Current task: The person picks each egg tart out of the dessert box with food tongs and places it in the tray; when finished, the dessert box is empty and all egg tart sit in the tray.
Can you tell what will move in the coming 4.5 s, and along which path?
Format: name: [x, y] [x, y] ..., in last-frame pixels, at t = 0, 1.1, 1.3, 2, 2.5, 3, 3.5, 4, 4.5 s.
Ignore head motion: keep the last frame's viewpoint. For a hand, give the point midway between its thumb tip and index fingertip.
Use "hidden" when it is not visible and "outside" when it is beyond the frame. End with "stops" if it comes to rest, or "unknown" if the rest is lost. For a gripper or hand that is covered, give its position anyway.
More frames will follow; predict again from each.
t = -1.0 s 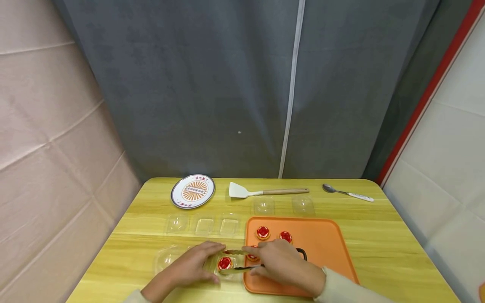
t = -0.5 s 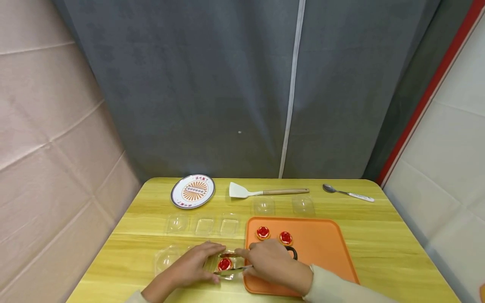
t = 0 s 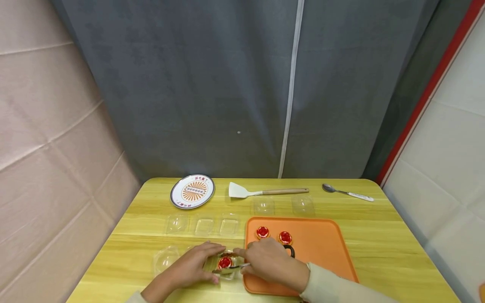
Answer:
metal food tongs with black handle: [245, 262] [255, 260] [260, 259] [288, 260] [306, 260] [305, 261] [307, 260] [306, 258] [313, 251]
egg tart with red topping: [225, 263] [233, 260] [237, 259] [262, 254] [278, 255] stops
right hand: [235, 267] [245, 266] [250, 266] [274, 263] [292, 264] [293, 265] [294, 264] [295, 260] [301, 250]

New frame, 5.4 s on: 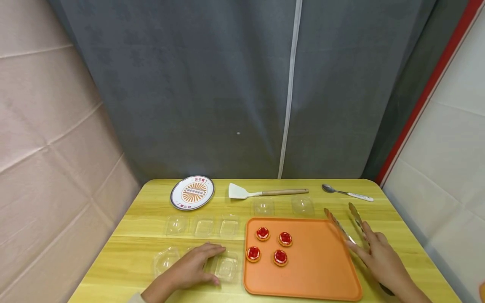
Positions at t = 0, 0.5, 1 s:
metal food tongs with black handle: [356, 238] [368, 242] [370, 241]
right hand: [359, 232] [369, 231] [370, 233]

